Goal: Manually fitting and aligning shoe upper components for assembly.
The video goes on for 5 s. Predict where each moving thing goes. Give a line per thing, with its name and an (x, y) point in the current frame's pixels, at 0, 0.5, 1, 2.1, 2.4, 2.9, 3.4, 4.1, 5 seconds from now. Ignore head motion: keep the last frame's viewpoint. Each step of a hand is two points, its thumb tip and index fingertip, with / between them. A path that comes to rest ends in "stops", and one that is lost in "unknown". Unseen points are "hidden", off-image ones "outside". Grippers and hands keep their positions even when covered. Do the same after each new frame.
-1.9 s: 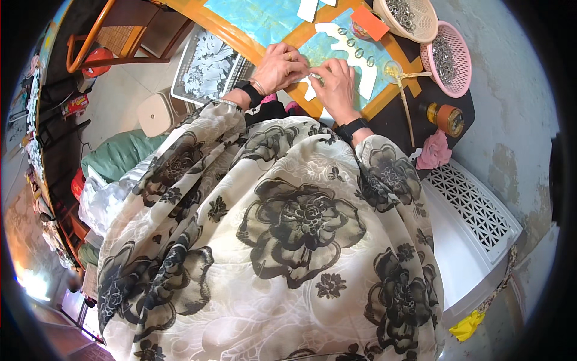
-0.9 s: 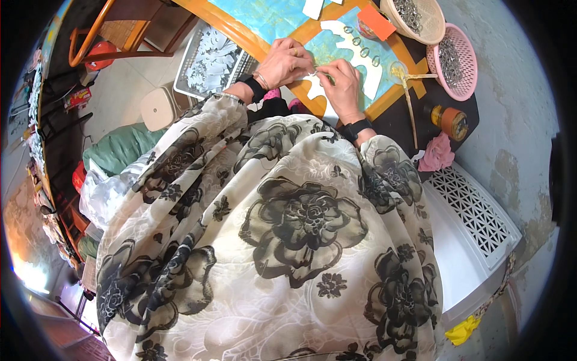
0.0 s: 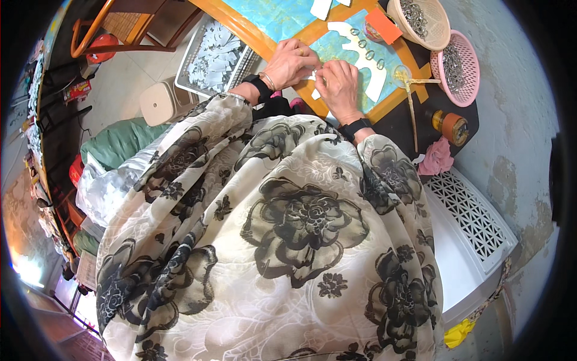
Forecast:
left hand: (309, 73)/(315, 68) (308, 74)/(313, 71) (309, 74)/(313, 70) (303, 78)/(313, 74) (303, 85)/(318, 76) (302, 89)/(316, 78) (302, 85)/(316, 75) (304, 70)/(302, 65) (299, 67)/(302, 64)
right hand: (319, 75)/(322, 77) (325, 76)/(323, 72) (323, 75)/(324, 72) (327, 88)/(323, 79) (328, 88)/(324, 79) (331, 85)/(325, 76) (328, 86)/(324, 72) (323, 85)/(316, 72) (317, 89)/(310, 74)

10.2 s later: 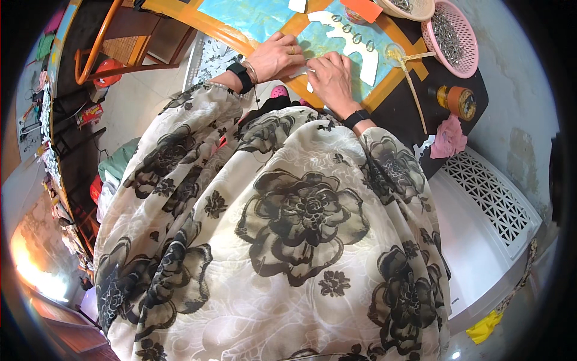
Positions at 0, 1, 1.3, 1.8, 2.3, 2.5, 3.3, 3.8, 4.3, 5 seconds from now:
left hand: (293, 68)/(301, 62) (299, 67)/(302, 62) (301, 67)/(306, 62) (295, 71)/(301, 63) (291, 82)/(299, 69) (297, 84)/(300, 70) (292, 89)/(302, 74) (296, 89)/(301, 74) (283, 51)/(273, 44) (292, 61)/(285, 55)
right hand: (310, 73)/(309, 66) (311, 70)/(312, 69) (311, 70)/(312, 69) (310, 74)/(310, 71) (311, 80)/(309, 74) (311, 83)/(310, 72) (313, 89)/(308, 73) (309, 85)/(305, 72) stops

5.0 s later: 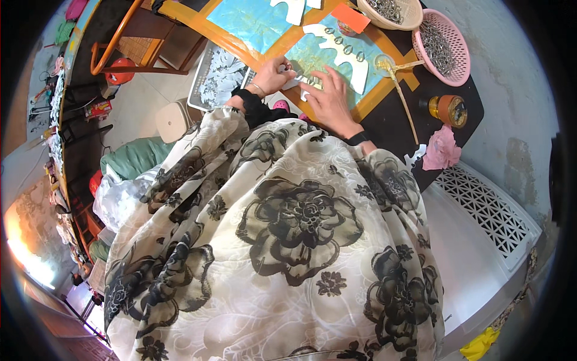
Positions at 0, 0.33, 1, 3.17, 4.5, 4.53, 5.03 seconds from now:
white scalloped shoe upper piece with metal rings: (300, 80) (308, 86) (318, 89) (302, 78) (321, 77) (321, 77) (317, 72)
left hand: (296, 74)/(289, 69) (305, 80)/(301, 74) (298, 65)/(313, 72) (294, 58)/(306, 54) (319, 76)/(310, 52) (319, 76)/(309, 53) (318, 75)/(303, 48)
right hand: (310, 95)/(304, 86) (310, 90)/(314, 89) (322, 93)/(329, 101) unknown

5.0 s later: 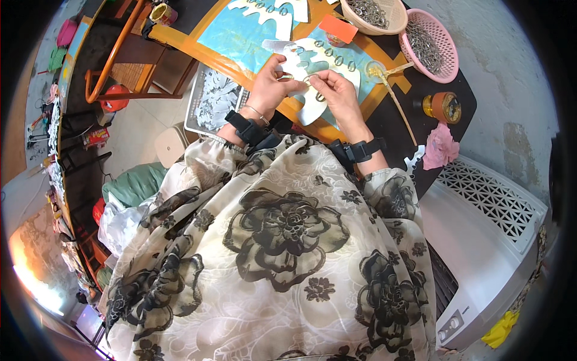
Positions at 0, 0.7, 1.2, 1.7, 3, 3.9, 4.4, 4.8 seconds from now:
white scalloped shoe upper piece with metal rings: (302, 80) (300, 86) (302, 96) (301, 95) (308, 98) stops
left hand: (303, 84)/(287, 59) (300, 87)/(279, 59) (297, 92)/(303, 73) (300, 95)/(305, 79) (303, 94)/(303, 92) (298, 106)/(308, 96) stops
right hand: (310, 80)/(311, 83) (305, 83)/(306, 80) (309, 91)/(310, 91) (305, 92)/(308, 90) (317, 95)/(314, 92) (324, 103)/(318, 98) (324, 105)/(316, 95) (318, 107)/(309, 94)

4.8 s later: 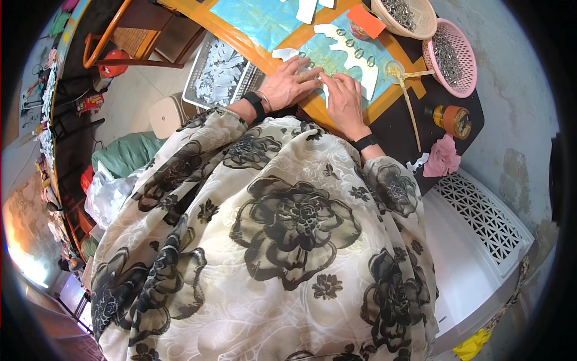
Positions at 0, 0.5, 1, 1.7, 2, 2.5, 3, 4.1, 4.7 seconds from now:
white scalloped shoe upper piece with metal rings: (322, 83) (317, 83) (317, 82) (312, 82) (312, 82) (310, 80) (313, 79) (306, 83) (309, 82)
left hand: (309, 89)/(321, 80) (314, 75)/(316, 72) (306, 79)/(316, 71) (307, 74)/(314, 74) (306, 76)/(312, 74) (305, 77)/(306, 71) (309, 75)/(304, 70) (304, 74)/(302, 63) (300, 79)/(309, 73)
right hand: (329, 93)/(322, 79) (331, 90)/(328, 79) (328, 92)/(324, 79) (322, 94)/(317, 82) (323, 95)/(317, 83) (322, 96)/(315, 80) (321, 99)/(315, 82) stops

